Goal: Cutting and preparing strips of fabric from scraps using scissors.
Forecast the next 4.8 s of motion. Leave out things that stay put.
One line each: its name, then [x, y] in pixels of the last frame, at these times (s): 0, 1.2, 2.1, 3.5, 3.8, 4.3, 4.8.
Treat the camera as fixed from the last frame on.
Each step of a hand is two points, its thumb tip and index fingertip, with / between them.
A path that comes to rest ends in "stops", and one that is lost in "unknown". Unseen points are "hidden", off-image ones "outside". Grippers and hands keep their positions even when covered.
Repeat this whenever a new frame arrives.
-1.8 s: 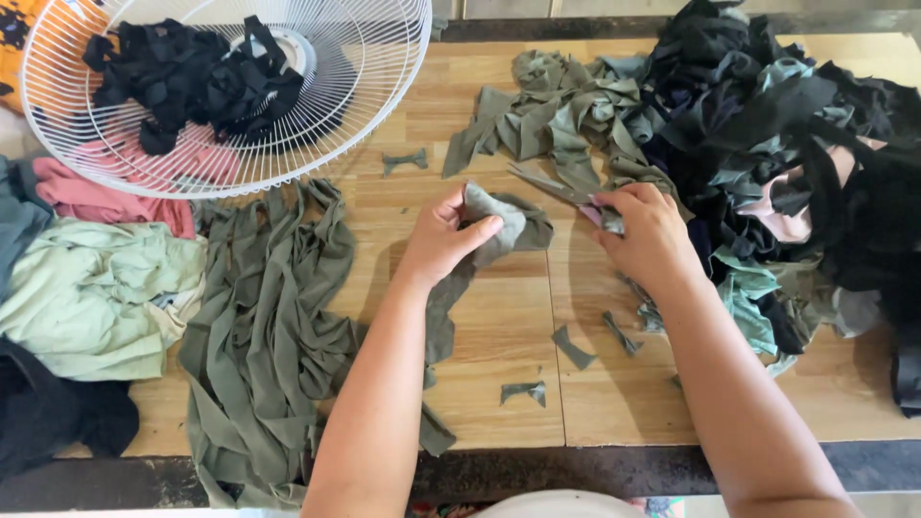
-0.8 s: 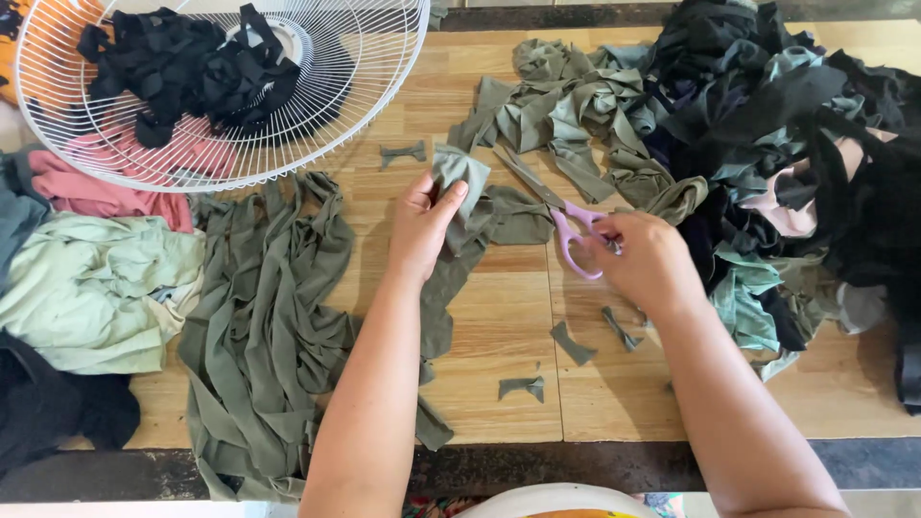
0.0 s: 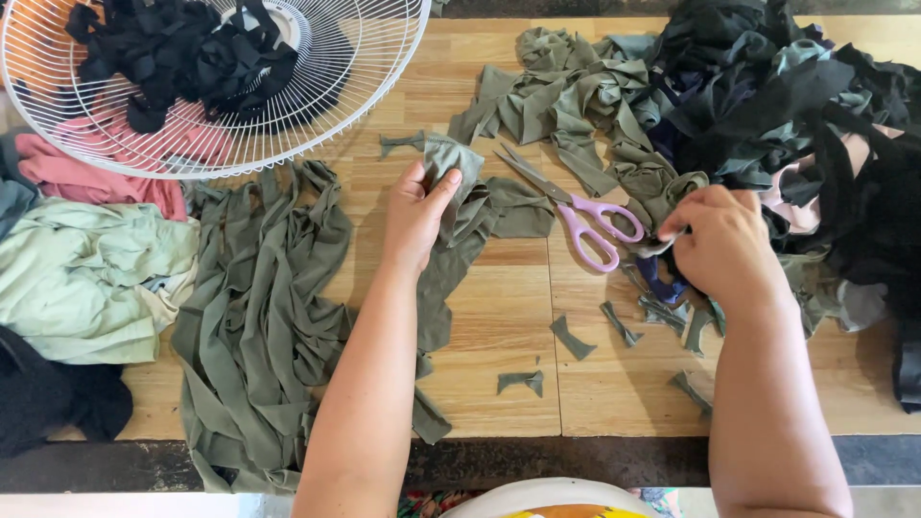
purple-handled scissors: [564, 201] [502, 238] [504, 237] [516, 236] [524, 237] [541, 242] [541, 243]
wide olive green fabric strip: [460, 211] [440, 212] [456, 208] [456, 211] [454, 212] [453, 214] [458, 219]
left hand: [458, 175]/[454, 161] [401, 145]/[410, 150] [429, 153]/[439, 151] [430, 156]/[437, 166] [430, 158]/[441, 165] [424, 159]/[427, 175] [444, 168]/[456, 179]
right hand: [676, 245]/[662, 237] [530, 277]/[504, 282] [520, 282]/[512, 284] [530, 274]/[525, 280] [540, 271]/[535, 280] [559, 279]/[560, 286] [563, 279]/[556, 282]

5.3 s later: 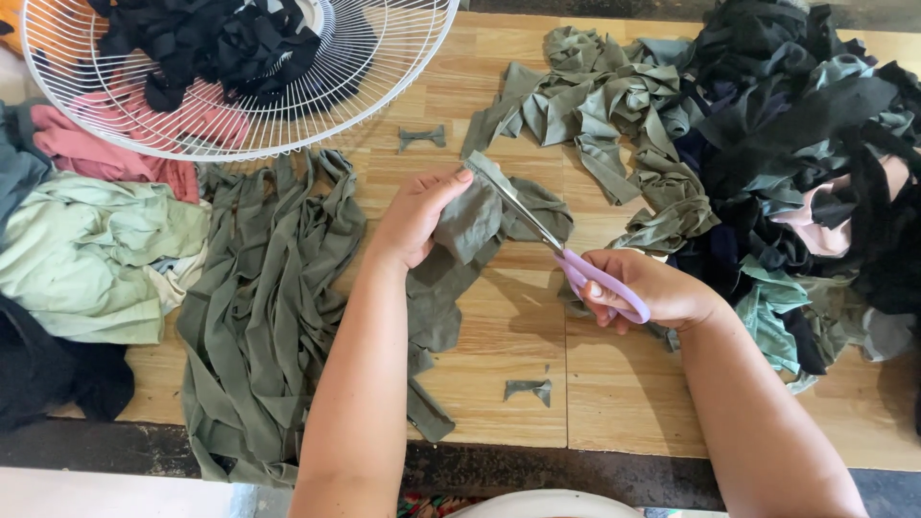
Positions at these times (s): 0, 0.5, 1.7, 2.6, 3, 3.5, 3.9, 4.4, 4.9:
purple-handled scissors: [561, 250] [575, 236] [567, 245] [571, 258] stops
wide olive green fabric strip: [472, 223] [480, 208] [469, 217] [468, 232] [471, 230] [468, 235] stops
left hand: [465, 171]/[486, 174] [479, 188]/[480, 197] [462, 164]/[467, 167] [472, 193]/[473, 197] [475, 189]/[480, 183] [475, 202]/[471, 206] [486, 209]/[480, 213] [485, 207]/[480, 207] [483, 197]/[486, 203]
right hand: [582, 290]/[580, 295] [591, 273]/[591, 278] [585, 289]/[587, 290] [590, 300]/[591, 295] [595, 293]/[593, 293] stops

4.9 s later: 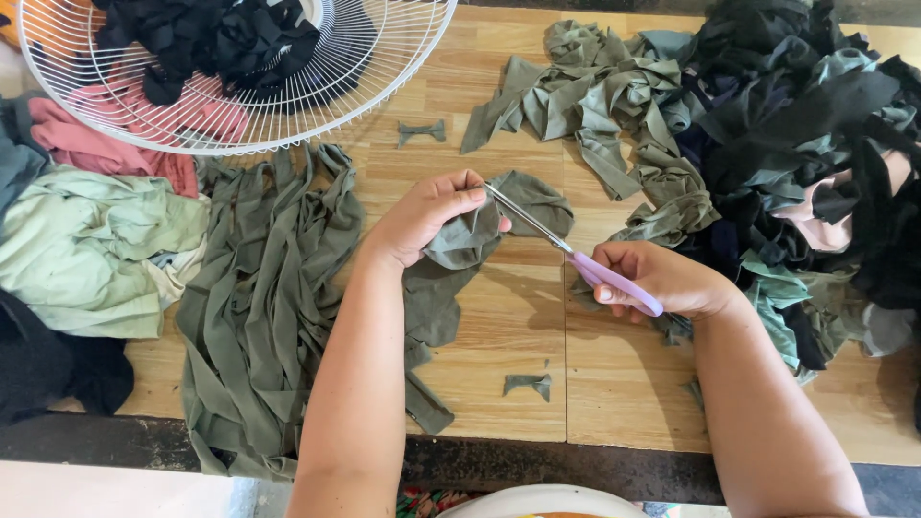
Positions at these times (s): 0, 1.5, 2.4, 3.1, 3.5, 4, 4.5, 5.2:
purple-handled scissors: [570, 253] [651, 166] [493, 229] [623, 182] [625, 183] [661, 171] [644, 172] [563, 195]
wide olive green fabric strip: [468, 235] [516, 229] [438, 234] [523, 231] [514, 208] [535, 227] [529, 231] [497, 228]
left hand: [483, 192]/[486, 198] [514, 197]/[508, 181] [358, 160]/[378, 142] [541, 209]/[531, 203] [551, 225]/[551, 207] [548, 226]/[553, 189] [563, 238]/[572, 206] [500, 183]/[495, 174]
right hand: [592, 294]/[599, 292] [596, 232]/[605, 203] [513, 261]/[533, 242] [556, 237]/[575, 219] [557, 236]/[578, 222] [581, 224]/[601, 203] [575, 225]/[589, 215] [564, 239]/[599, 202]

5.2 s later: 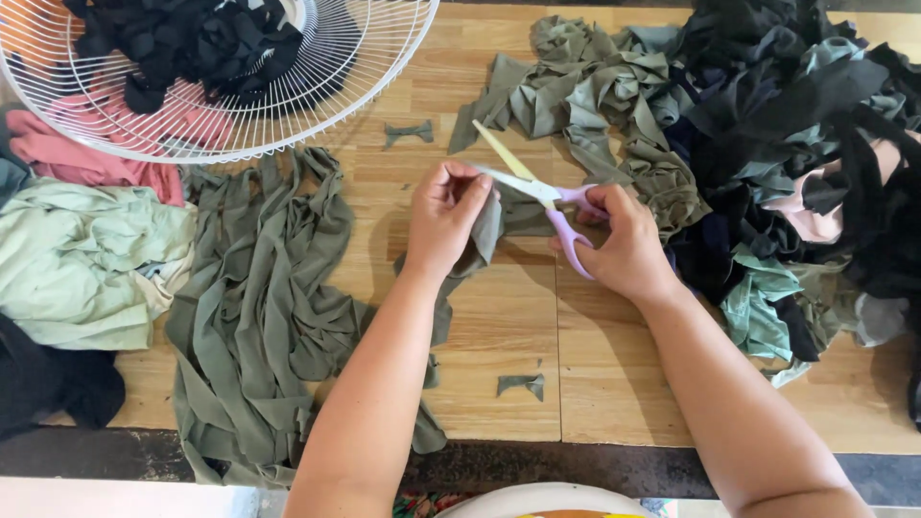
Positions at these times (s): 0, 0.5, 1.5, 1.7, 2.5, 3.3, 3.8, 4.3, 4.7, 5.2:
purple-handled scissors: [545, 194] [538, 202] [539, 203] [538, 203] [557, 175] [627, 229] stops
wide olive green fabric strip: [485, 227] [478, 230] [476, 233] [477, 233] [482, 214] [483, 226] [481, 225] [484, 239] [451, 250] [481, 235]
long bunched olive green fabric strip: [665, 191] [665, 191] [665, 191] [665, 191] [665, 191] [665, 191] [665, 191] [655, 191] [655, 173] [606, 111]
left hand: [486, 183]/[480, 173] [490, 189]/[452, 158] [489, 186]/[452, 160] [488, 186]/[450, 162] [477, 175]/[445, 149] [479, 179]/[447, 153] [517, 233]/[530, 178] [490, 198]/[500, 205] [373, 150]/[409, 151] [513, 207]/[508, 195]
right hand: [552, 237]/[585, 199] [549, 240]/[577, 208] [548, 244]/[578, 219] [546, 246]/[581, 222] [579, 224]/[611, 173] [599, 178]/[605, 159] [485, 246]/[487, 236] [546, 193]/[554, 182] [683, 160]/[677, 140] [617, 168]/[639, 83]

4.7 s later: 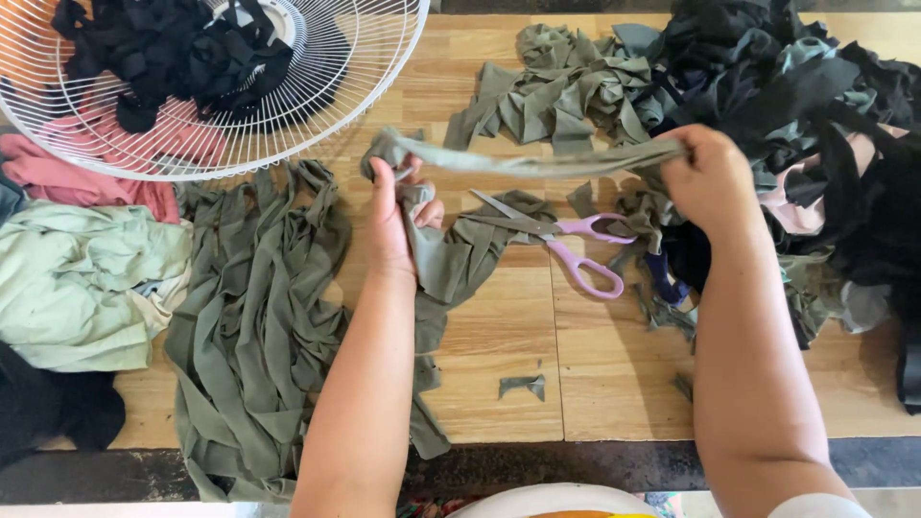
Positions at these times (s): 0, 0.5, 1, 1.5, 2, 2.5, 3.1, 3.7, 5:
wide olive green fabric strip: [449, 256] [478, 240] [473, 248] [495, 231] [498, 230] [500, 233] [504, 241] [503, 236] [496, 238]
long bunched olive green fabric strip: [645, 173] [596, 116] [575, 123] [585, 114] stops
left hand: [368, 160]/[403, 161] [508, 211]/[502, 200] [471, 178]/[472, 168] [505, 199]/[498, 191] [498, 198]/[495, 190] [509, 199]/[501, 194] [515, 209]/[510, 199] [505, 204]/[500, 187] [507, 198]/[509, 191]
right hand: [671, 159]/[665, 140] [609, 170]/[626, 87] [550, 186]/[565, 179] [515, 226]/[515, 180] [526, 212]/[533, 171] [532, 202]/[548, 164] [546, 193]/[559, 160] [531, 201]/[526, 193] [555, 197]/[549, 189]

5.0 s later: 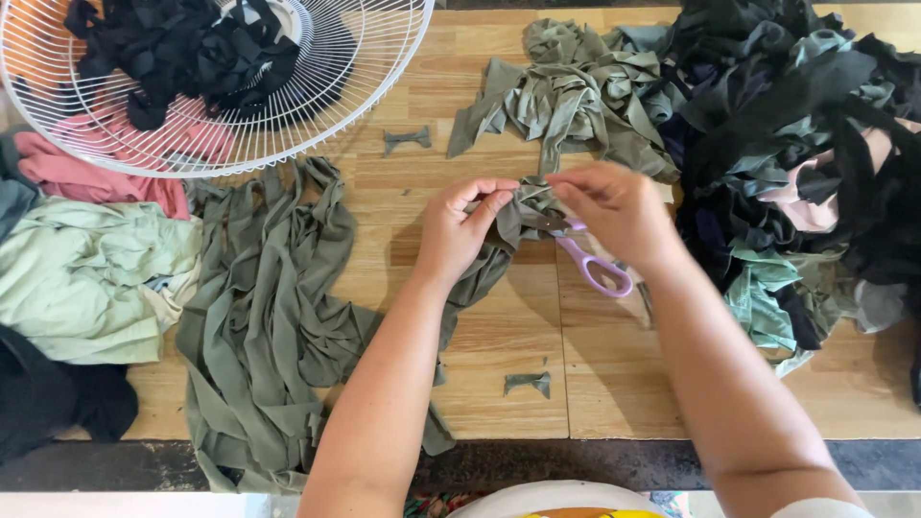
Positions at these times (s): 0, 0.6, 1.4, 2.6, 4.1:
purple-handled scissors: [560, 229] [575, 231] [555, 204] [557, 212] [617, 186]
wide olive green fabric strip: [499, 235] [504, 254] [491, 226] [494, 237] [491, 235]
left hand: [509, 195]/[512, 187] [516, 212]/[518, 211] [484, 180]/[484, 182] [501, 195]/[502, 195] [495, 201]/[470, 148]
right hand: [558, 194]/[553, 185] [622, 254]/[628, 232] [574, 251]/[600, 208] [580, 238]/[606, 224] [511, 191]/[505, 187]

